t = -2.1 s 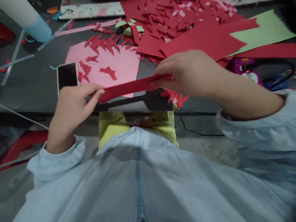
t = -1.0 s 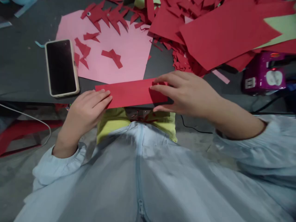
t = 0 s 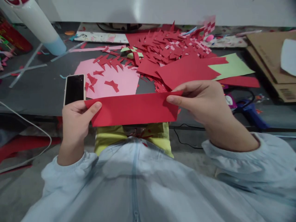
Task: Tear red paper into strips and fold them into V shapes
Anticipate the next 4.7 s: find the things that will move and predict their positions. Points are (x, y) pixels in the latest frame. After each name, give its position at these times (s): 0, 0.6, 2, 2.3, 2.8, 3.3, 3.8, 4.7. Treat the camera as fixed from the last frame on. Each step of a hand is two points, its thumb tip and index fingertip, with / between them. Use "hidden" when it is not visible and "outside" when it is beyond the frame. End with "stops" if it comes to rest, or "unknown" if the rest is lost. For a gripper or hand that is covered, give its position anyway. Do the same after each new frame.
red paper sheet, later a narrower strip: (134, 109) (142, 112) (129, 101) stops
left hand: (101, 104)/(99, 104) (113, 105)/(99, 122) (125, 124)/(129, 109) (122, 121)/(126, 110) (109, 120)/(112, 112) (102, 119)/(104, 112) (104, 117)/(106, 113) (107, 118)/(106, 112)
right hand: (164, 100)/(168, 99) (165, 103)/(170, 101) (144, 111)/(130, 109) (145, 111)/(136, 109) (162, 109)/(150, 109) (166, 110)/(155, 111) (148, 99)/(149, 94) (147, 104)/(146, 89)

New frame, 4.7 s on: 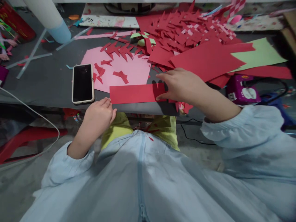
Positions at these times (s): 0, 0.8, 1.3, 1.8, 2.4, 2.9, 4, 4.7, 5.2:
red paper sheet, later a narrower strip: (138, 94) (139, 92) (144, 87) (160, 79) (157, 117) (158, 119) (142, 101) (142, 102) (141, 104)
left hand: (116, 110)/(113, 105) (116, 109)/(112, 104) (114, 101)/(110, 85) (122, 97)/(119, 84) (124, 114)/(121, 113) (134, 116)/(130, 114) (147, 113)/(140, 100) (136, 117)/(137, 104) (137, 115)/(136, 103)
right hand: (157, 96)/(157, 80) (161, 87)/(158, 79) (170, 85)/(172, 83) (194, 81)/(203, 81) (198, 110)/(202, 106) unknown

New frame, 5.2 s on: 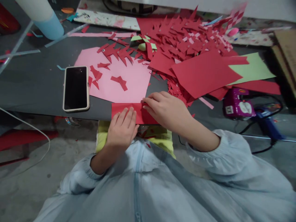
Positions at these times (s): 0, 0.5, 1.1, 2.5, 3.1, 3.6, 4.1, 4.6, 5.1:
red paper sheet, later a narrower strip: (141, 113) (139, 117) (140, 125) (154, 131) (142, 142) (147, 131) (156, 134) (157, 141) (144, 125)
left hand: (137, 125)/(135, 112) (132, 118)/(134, 109) (132, 120)/(131, 122) (126, 125)/(127, 127) (152, 121)/(146, 106) (146, 120)/(141, 108) (149, 118)/(148, 115) (152, 119)/(147, 121) (133, 104)/(133, 95)
right hand: (146, 106)/(145, 104) (147, 109)/(145, 108) (148, 116)/(146, 119) (192, 106)/(188, 112) (178, 114)/(169, 113) (167, 107)/(168, 108) (156, 114)/(154, 115) (154, 116)/(150, 116) (151, 100)/(148, 92)

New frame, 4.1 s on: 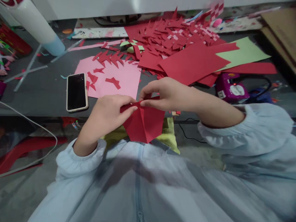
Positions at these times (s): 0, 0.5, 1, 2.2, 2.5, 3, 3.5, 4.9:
red paper sheet, later a narrower strip: (144, 121) (145, 128) (137, 117) (138, 112) (139, 112) (140, 112) (141, 114) (135, 102)
left hand: (135, 108)/(136, 106) (137, 108)/(136, 112) (124, 99)/(124, 92) (130, 109)/(127, 96) (131, 109)/(127, 96) (131, 109)/(126, 96) (130, 111)/(125, 99) (133, 106)/(125, 95)
right hand: (141, 104)/(141, 106) (139, 106)/(138, 108) (140, 94)/(138, 88) (141, 100)/(136, 91) stops

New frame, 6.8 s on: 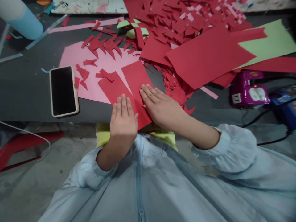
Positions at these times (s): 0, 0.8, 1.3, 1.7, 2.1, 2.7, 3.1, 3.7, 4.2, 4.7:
red paper sheet, later a narrower strip: (133, 99) (131, 93) (130, 93) (126, 96) (114, 97) (113, 99) (113, 101) (124, 106) (152, 99) hidden
small folded red paper V shape: (105, 75) (105, 75) (105, 75) (105, 75) (105, 75) (105, 75) (105, 75) (105, 75) (102, 92) (100, 106)
left hand: (135, 113)/(127, 99) (128, 107)/(124, 92) (134, 113)/(129, 98) (133, 114)/(127, 100) (132, 115)/(124, 101) (130, 117)/(123, 102) (135, 123)/(125, 107) (153, 137)/(147, 128) (115, 104)/(115, 92) (98, 120)/(108, 114)
right hand: (146, 104)/(140, 91) (146, 107)/(140, 94) (147, 108)/(140, 95) (147, 108)/(140, 94) (147, 108)/(141, 94) (146, 108)/(141, 94) (146, 108)/(140, 95) (143, 108)/(145, 109) (173, 96)/(167, 96) unknown

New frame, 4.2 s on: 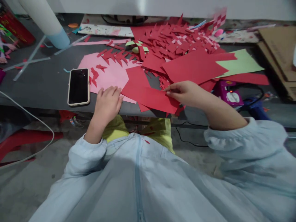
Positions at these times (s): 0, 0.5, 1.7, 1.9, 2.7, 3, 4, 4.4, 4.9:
red paper sheet, later a narrower strip: (151, 98) hidden (135, 102) (134, 102) (131, 101) (130, 102) (128, 101) (127, 102) (126, 103)
small folded red paper V shape: (110, 87) (108, 99) (99, 85) stops
left hand: (121, 97)/(121, 89) (106, 109)/(114, 106) (130, 109)/(128, 110) (129, 108)/(129, 108) (134, 116)/(128, 102) (134, 116)/(128, 102) (133, 115)/(127, 102) (130, 115)/(124, 104) (126, 114)/(122, 104)

